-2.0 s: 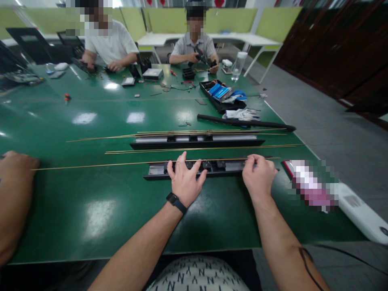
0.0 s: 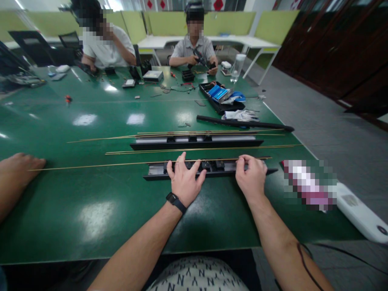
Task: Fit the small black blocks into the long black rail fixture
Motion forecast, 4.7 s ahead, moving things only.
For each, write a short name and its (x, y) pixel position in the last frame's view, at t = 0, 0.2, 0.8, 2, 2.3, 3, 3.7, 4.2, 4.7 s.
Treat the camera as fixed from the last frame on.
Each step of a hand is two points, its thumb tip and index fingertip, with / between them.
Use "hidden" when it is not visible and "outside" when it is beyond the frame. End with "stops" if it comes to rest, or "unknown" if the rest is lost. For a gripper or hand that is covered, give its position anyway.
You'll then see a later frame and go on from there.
long thin brass rod: (152, 162) (152, 163) (156, 163) (163, 162) (155, 162) (152, 163) (158, 162) (169, 162) (175, 162)
right hand: (241, 160)/(239, 159) (242, 159)/(239, 159) (246, 159)/(243, 159) (256, 159)/(252, 158) (245, 159)/(241, 159) (239, 159)/(238, 158) (249, 158)/(247, 157) (262, 157)/(259, 156) (267, 157)/(265, 156)

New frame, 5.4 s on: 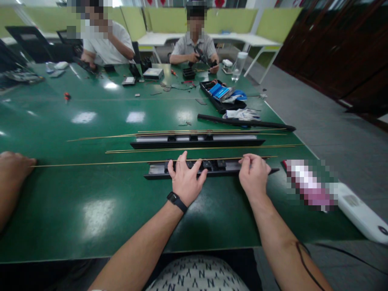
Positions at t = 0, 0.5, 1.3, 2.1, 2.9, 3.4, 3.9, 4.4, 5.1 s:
long thin brass rod: (155, 162) (150, 162) (156, 161) (150, 161) (147, 161) (163, 161) (172, 160) (153, 161) (147, 162)
right hand: (247, 158)/(244, 158) (242, 159)/(240, 158) (247, 157)/(245, 157) (243, 159)/(242, 158) (240, 159)/(237, 159) (257, 157)/(253, 158) (267, 157)/(263, 156) (246, 158)/(242, 158) (236, 160)/(233, 158)

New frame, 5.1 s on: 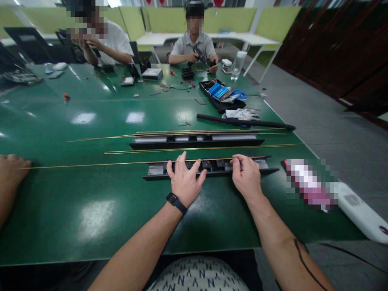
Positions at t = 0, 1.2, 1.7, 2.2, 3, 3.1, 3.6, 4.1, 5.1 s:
long thin brass rod: (145, 162) (164, 161) (163, 162) (162, 162) (151, 162) (150, 163) (149, 163) (156, 162) (158, 162)
right hand: (235, 160)/(232, 158) (259, 158)/(255, 156) (259, 158)/(255, 156) (258, 158)/(254, 156) (244, 158)/(241, 157) (244, 158)/(241, 157) (244, 158)/(241, 157) (254, 158)/(250, 157) (257, 158)/(252, 158)

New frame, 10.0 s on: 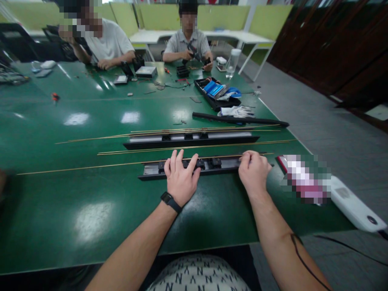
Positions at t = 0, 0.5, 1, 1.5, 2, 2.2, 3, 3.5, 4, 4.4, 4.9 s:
long thin brass rod: (147, 162) (148, 162) (148, 162) (148, 162) (147, 162) (146, 162) (145, 162) (157, 161) (164, 160) (158, 161) (149, 162)
right hand: (246, 155)/(242, 156) (246, 155)/(242, 156) (246, 155)/(242, 156) (246, 155)/(242, 156) (244, 155)/(240, 156) (243, 155)/(238, 157) (240, 155)/(237, 155) (252, 154)/(248, 154) (260, 154)/(255, 153) (251, 155)/(245, 156) (240, 155)/(237, 155)

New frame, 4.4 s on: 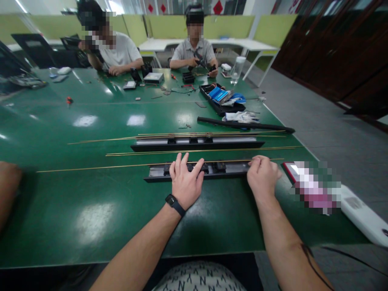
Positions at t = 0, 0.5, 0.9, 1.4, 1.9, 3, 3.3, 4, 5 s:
long thin brass rod: (164, 163) (156, 164) (159, 163) (168, 163) (173, 163) (154, 164) (147, 164) stops
right hand: (257, 160)/(251, 161) (246, 160)/(242, 160) (252, 159)/(248, 159) (264, 160)/(259, 159) (269, 160)/(264, 158) (244, 161)/(240, 162) (235, 163)/(231, 160) stops

